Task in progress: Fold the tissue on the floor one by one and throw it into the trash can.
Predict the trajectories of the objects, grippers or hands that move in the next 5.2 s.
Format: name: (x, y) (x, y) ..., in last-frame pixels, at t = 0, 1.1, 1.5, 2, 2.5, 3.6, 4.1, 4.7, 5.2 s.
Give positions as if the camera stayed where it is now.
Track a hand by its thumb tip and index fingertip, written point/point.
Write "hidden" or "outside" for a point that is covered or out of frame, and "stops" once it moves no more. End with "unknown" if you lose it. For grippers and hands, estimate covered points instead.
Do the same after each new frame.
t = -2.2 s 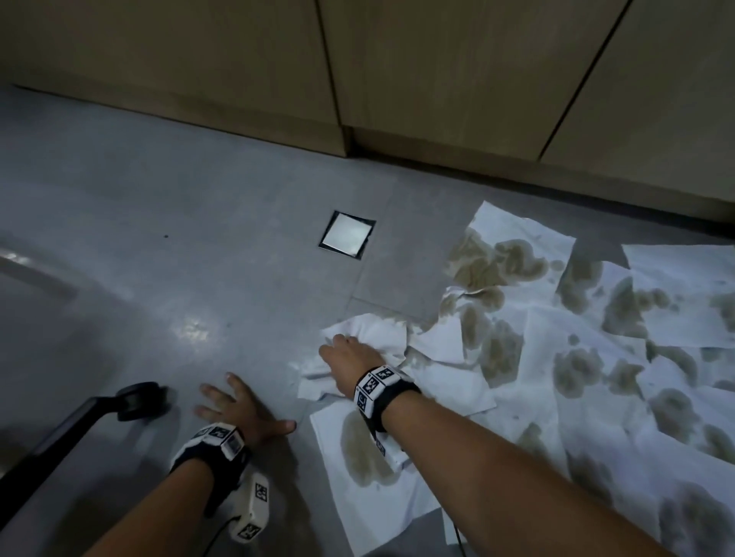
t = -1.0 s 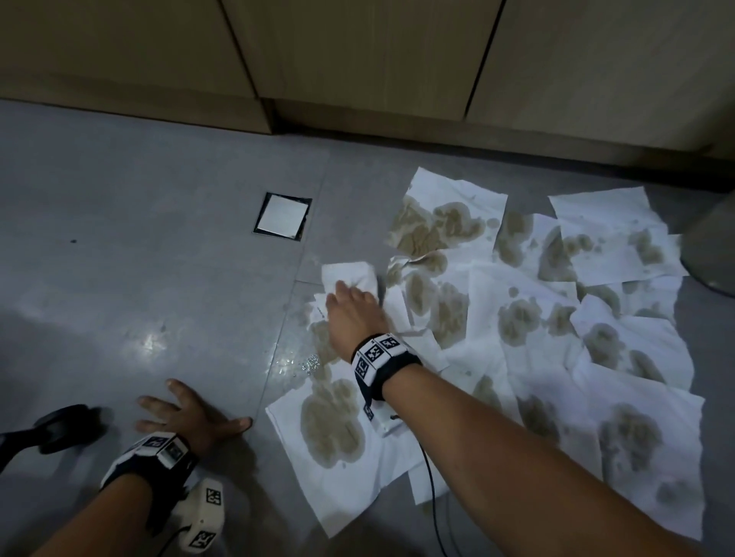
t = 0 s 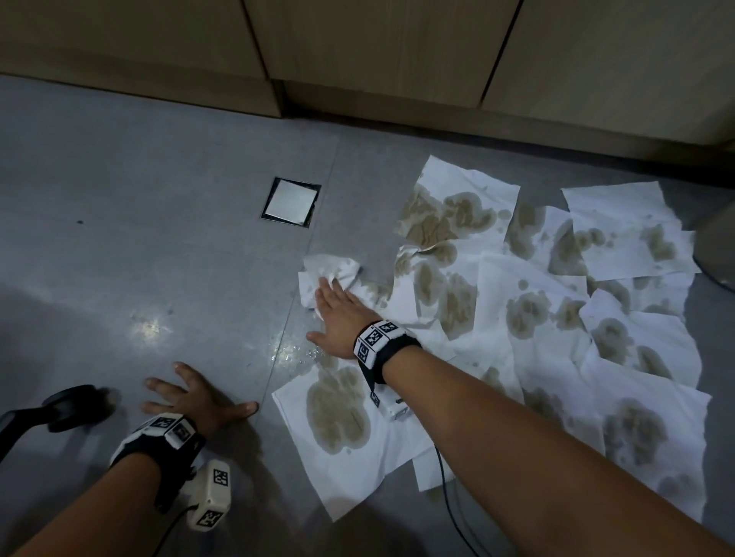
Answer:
stained white tissue: (333, 283) (349, 297) (336, 284) (342, 292) (369, 284) (320, 307) (327, 309) (368, 303) (361, 293)
right hand: (310, 330)/(320, 285) (360, 304)/(354, 277) (306, 326)/(313, 283) (356, 310)/(338, 289) (372, 304)/(371, 288) (340, 317)/(311, 295) (347, 326)/(331, 307) (388, 315)/(378, 304) (382, 302)/(371, 300)

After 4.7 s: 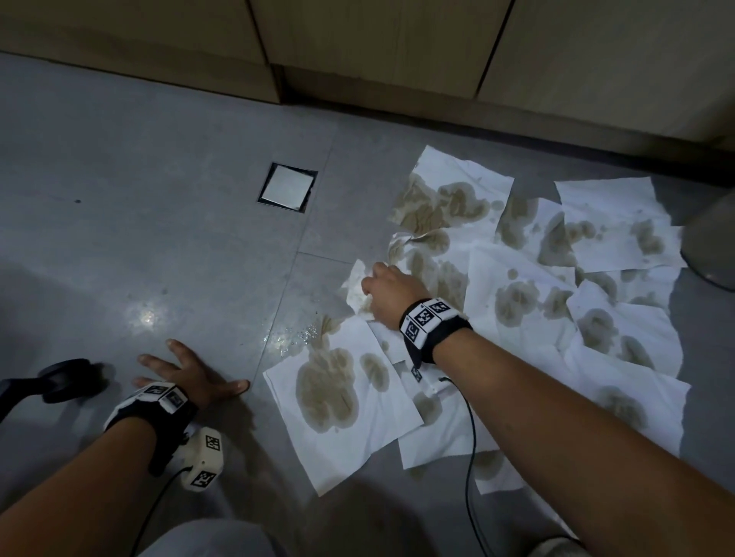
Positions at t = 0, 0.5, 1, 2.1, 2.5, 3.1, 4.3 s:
stained white tissue: (359, 287) (352, 276) (370, 304) (330, 302) (350, 286) (357, 250) (297, 312)
right hand: (379, 299)/(369, 289) (373, 286)/(362, 283) (382, 322)/(374, 301) (341, 331)/(312, 301) (366, 308)/(340, 283) (369, 263)/(356, 233) (316, 337)/(296, 298)

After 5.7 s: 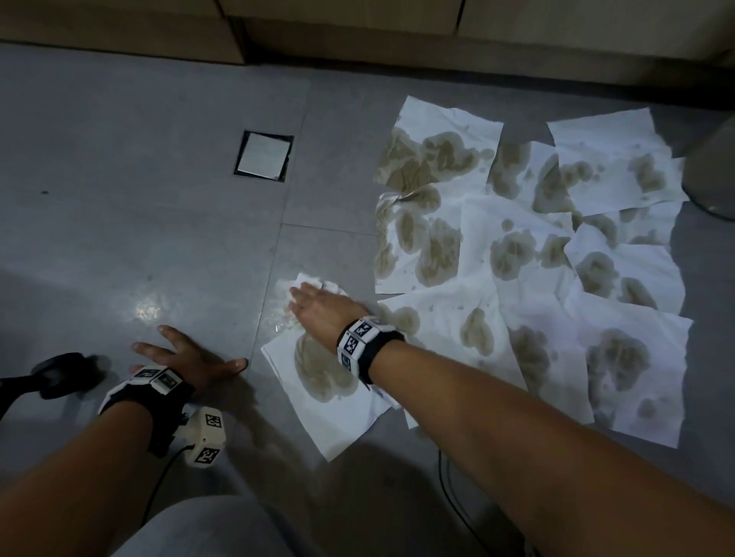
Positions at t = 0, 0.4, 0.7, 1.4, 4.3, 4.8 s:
stained white tissue: (303, 294) (334, 266) (305, 270) (294, 266) hidden outside
right hand: (310, 307)/(293, 298) (356, 288)/(334, 265) (318, 284)/(295, 264) (299, 284)/(286, 273) unknown

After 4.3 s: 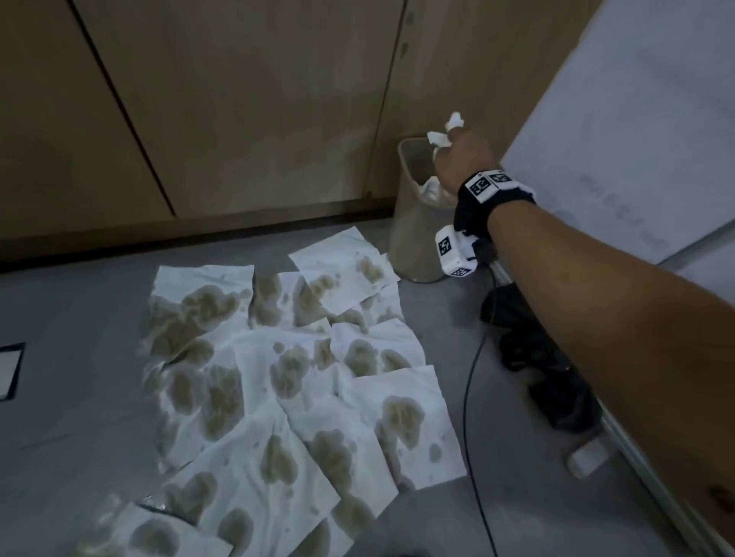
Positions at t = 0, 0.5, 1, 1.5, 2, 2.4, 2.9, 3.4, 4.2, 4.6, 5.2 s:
stained white tissue: (149, 534) (149, 534) (149, 534) outside outside outside outside outside outside outside outside

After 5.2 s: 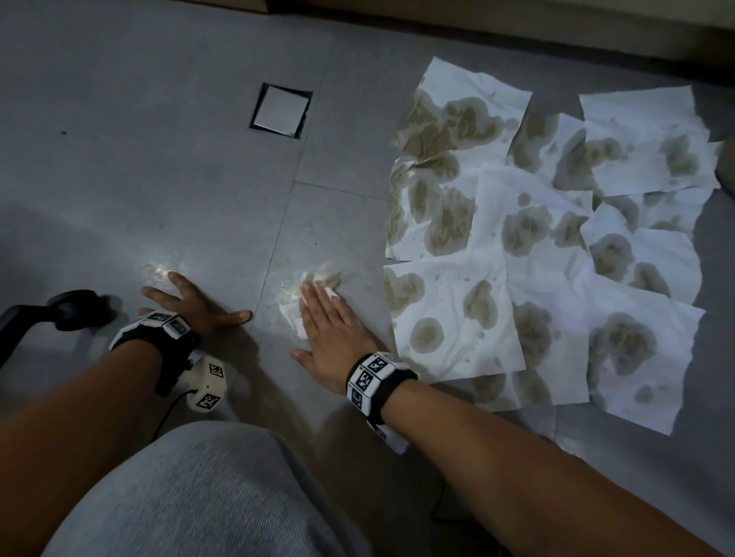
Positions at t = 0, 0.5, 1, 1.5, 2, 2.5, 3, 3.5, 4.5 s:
stained white tissue: (311, 301) (343, 313) (360, 304) (369, 304) (357, 305) (328, 326) (374, 274) (536, 213) outside
right hand: (295, 350)/(306, 298) (330, 360)/(343, 306) (343, 344)/(363, 294) (348, 345)/(373, 297) (335, 347)/(357, 298) (318, 375)/(320, 329) (371, 298)/(352, 291) unknown

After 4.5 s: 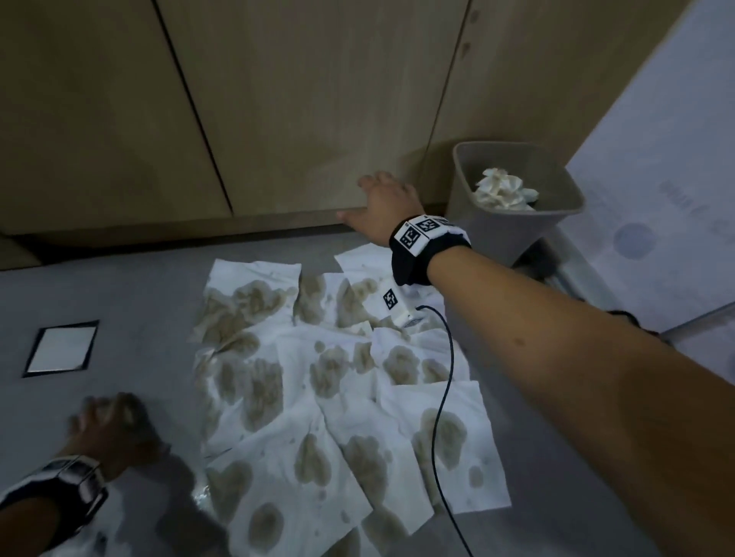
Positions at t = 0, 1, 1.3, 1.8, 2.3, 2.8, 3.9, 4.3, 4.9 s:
stained white tissue: (249, 299) (247, 295) (250, 298) (230, 297) (236, 297) (217, 300) (220, 311) (221, 301) (249, 288)

